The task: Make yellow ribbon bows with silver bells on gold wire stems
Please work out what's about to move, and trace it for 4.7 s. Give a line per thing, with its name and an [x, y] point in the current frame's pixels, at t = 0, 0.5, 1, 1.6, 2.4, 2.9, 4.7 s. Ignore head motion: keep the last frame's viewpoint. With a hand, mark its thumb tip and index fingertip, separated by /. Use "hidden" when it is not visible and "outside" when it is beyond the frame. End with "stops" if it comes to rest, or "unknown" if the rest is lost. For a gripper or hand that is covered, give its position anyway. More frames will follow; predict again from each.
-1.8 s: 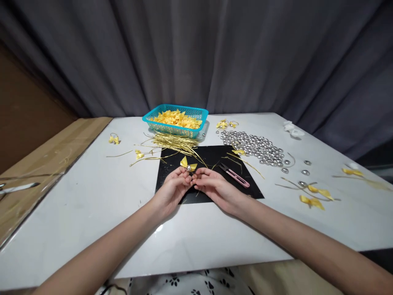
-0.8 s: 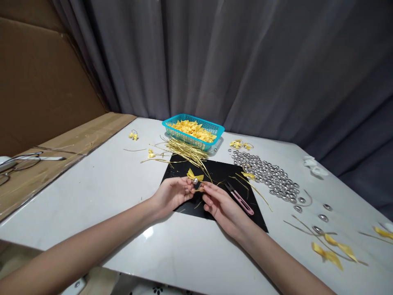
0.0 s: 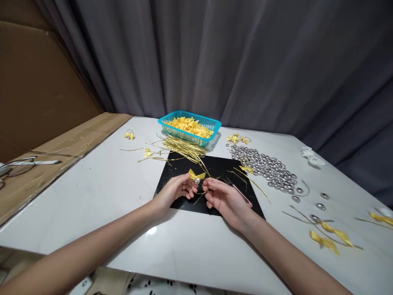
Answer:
yellow ribbon bow with silver bell and gold loop: [197, 178] [202, 183] [201, 185] [201, 191] [201, 187] [199, 187] [233, 140]
left hand: [192, 173]/[197, 187] [199, 186]/[199, 193] [198, 184]/[196, 190] [203, 191]/[198, 195] [198, 183]/[197, 192] [199, 183]/[196, 193] unknown
right hand: [207, 182]/[206, 184] [207, 179]/[204, 184] [201, 184]/[204, 185] [203, 185]/[204, 189] [202, 188]/[201, 183] [204, 189]/[204, 188] [235, 136]/[236, 133]

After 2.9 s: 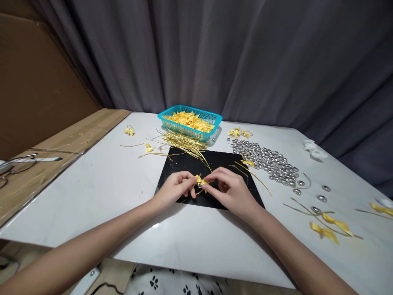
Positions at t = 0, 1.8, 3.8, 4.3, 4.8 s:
yellow ribbon bow with silver bell and gold loop: [201, 181] [235, 133] stops
right hand: [205, 183]/[205, 182] [236, 130]/[237, 127] unknown

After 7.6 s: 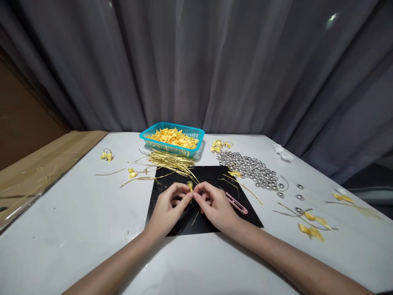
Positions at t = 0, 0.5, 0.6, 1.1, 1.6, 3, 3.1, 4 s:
yellow ribbon bow: [190, 187] [194, 201] [194, 202] [194, 202] [193, 203] [192, 205] stops
left hand: [191, 193]/[189, 192] [194, 196]/[194, 196] [193, 197]/[194, 197] [190, 199]/[190, 203] [186, 200]/[186, 205] [188, 201]/[187, 207] stops
right hand: [194, 193]/[194, 195] [195, 194]/[196, 194] [196, 196]/[198, 196] [194, 196]/[197, 197] [197, 197]/[200, 200] [197, 199]/[198, 204] stops

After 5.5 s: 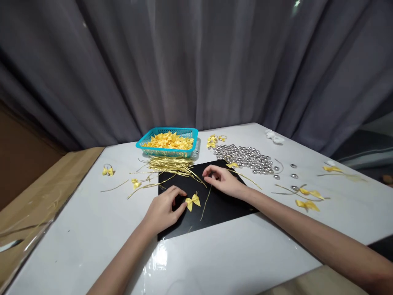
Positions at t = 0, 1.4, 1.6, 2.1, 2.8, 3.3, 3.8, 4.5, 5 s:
left hand: [186, 202]/[187, 198] [189, 200]/[190, 202] [189, 199]/[190, 201] [190, 201]/[194, 190] [201, 219]/[203, 193] [197, 215]/[206, 207] [202, 218]/[201, 208] [199, 198]/[198, 201] [196, 193]/[196, 202]
right hand: [202, 180]/[203, 179] [196, 199]/[199, 199] [195, 197]/[199, 198] [196, 176]/[196, 174] [242, 163]/[239, 163] [231, 172]/[229, 172] [224, 181]/[219, 178] [203, 203]/[198, 196] [204, 198]/[202, 198]

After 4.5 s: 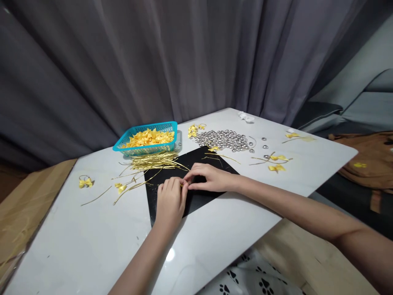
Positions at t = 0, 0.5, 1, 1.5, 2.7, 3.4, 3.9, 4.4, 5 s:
thin gold wire strand: [190, 186] [190, 187] [190, 195] [188, 192] [189, 192] [185, 195] [176, 173] [184, 176] [183, 173]
left hand: [186, 184]/[186, 188] [182, 180]/[184, 189] [183, 182]/[184, 180] [183, 184]/[177, 181] [189, 185]/[181, 184] [186, 184]/[177, 183] [178, 181]/[169, 179] [167, 178]/[159, 178] [167, 177]/[157, 179]
right hand: [190, 188]/[186, 183] [190, 183]/[189, 183] [185, 186]/[185, 186] [180, 181]/[184, 182] [182, 176]/[186, 178] [188, 196]/[184, 191] [190, 193]/[191, 192] [202, 177]/[196, 174] [211, 163]/[203, 167]

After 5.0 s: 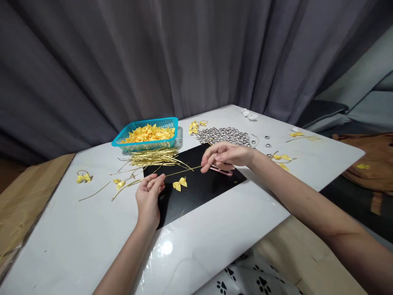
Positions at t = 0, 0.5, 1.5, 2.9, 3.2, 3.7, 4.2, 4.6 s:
yellow ribbon bow: [180, 184] [180, 183] [179, 180] [181, 180] [180, 179] [173, 182] [173, 191] [170, 192]
thin gold wire strand: [183, 171] [213, 156] [192, 184] [198, 185] [196, 187] [185, 182] [188, 180] [191, 187]
left hand: [166, 175]/[156, 176] [180, 184]/[176, 182] [180, 181]/[176, 175] [184, 182]/[176, 179] [185, 181]/[176, 180] [182, 181]/[176, 180] [177, 185]/[174, 190] [174, 183]/[171, 191]
right hand: [213, 161]/[204, 165] [207, 143]/[206, 143] [182, 175]/[182, 177] [187, 172]/[188, 172] [185, 176]/[187, 177] [186, 178]/[186, 179] [185, 177]/[186, 177] [185, 182]/[187, 183]

